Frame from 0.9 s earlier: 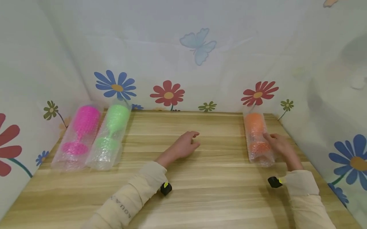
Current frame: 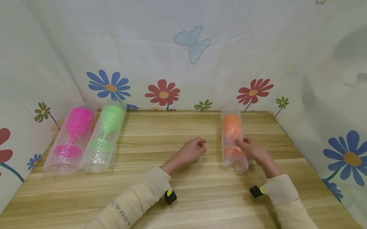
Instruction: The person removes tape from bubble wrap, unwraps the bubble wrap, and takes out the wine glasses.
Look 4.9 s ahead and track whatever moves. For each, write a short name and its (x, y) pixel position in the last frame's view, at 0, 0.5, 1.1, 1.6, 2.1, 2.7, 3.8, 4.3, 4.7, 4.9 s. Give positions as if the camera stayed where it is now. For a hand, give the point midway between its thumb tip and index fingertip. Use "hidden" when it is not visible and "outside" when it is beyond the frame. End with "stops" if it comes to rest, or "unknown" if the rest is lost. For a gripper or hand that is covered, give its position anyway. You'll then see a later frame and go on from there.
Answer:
orange plastic wine glass: (232, 135) (222, 139) (211, 144) (205, 145) (193, 147) (182, 150) (175, 150) (175, 150) (179, 150) (179, 150)
clear bubble wrap sheet: (233, 139) (223, 144) (211, 149) (206, 151) (195, 153) (184, 157) (176, 159) (176, 159) (178, 157) (178, 157)
left hand: (202, 144) (206, 151) (205, 157) (201, 160) (193, 163) (183, 163) (172, 160) (171, 157) stops
right hand: (232, 140) (222, 146) (211, 150) (206, 153) (195, 156) (184, 160) (180, 162) (179, 169) (178, 167) (177, 167)

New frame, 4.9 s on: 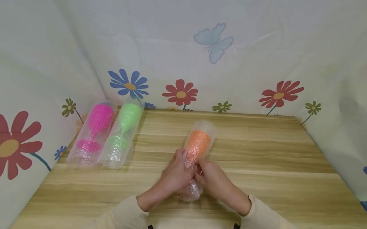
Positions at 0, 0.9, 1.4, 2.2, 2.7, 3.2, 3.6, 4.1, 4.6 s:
right hand: (191, 170) (192, 164) (189, 164) (190, 165) (190, 165) (188, 166) (192, 166) (192, 166) (195, 164)

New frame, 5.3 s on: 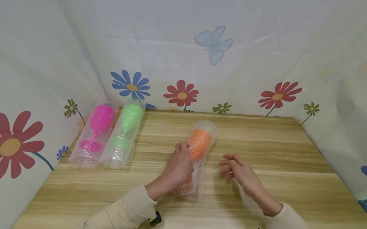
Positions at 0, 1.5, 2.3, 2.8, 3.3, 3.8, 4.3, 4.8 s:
orange plastic wine glass: (196, 153) (191, 159) (187, 163) stops
clear bubble wrap sheet: (194, 162) (193, 166) (190, 173) (190, 174) stops
left hand: (184, 153) (189, 145) (185, 145) (186, 145) (188, 146) stops
right hand: (221, 156) (200, 159) (195, 158) stops

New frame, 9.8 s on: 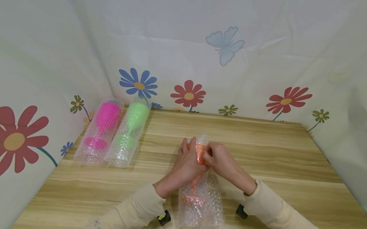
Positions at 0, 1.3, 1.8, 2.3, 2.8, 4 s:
right hand: (201, 153) (198, 154) (201, 153) (204, 152) (216, 151) (205, 171)

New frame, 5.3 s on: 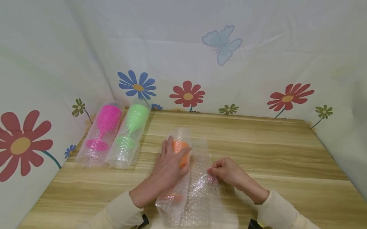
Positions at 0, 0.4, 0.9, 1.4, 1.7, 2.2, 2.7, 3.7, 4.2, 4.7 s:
orange plastic wine glass: (179, 164) (179, 165) (175, 165) (174, 164) (172, 165) (170, 165) (167, 165) (162, 165) (165, 165) (165, 164)
clear bubble wrap sheet: (191, 179) (192, 179) (190, 178) (188, 176) (187, 176) (186, 176) (184, 176) (182, 176) (187, 176) (190, 176)
left hand: (185, 155) (186, 155) (177, 154) (176, 157) (178, 159) (172, 161) (168, 161) (166, 157) (167, 156) (168, 152)
right hand: (205, 172) (209, 170) (211, 170) (212, 170) (212, 170) (211, 168) (209, 167) (210, 168) (216, 169) (221, 169)

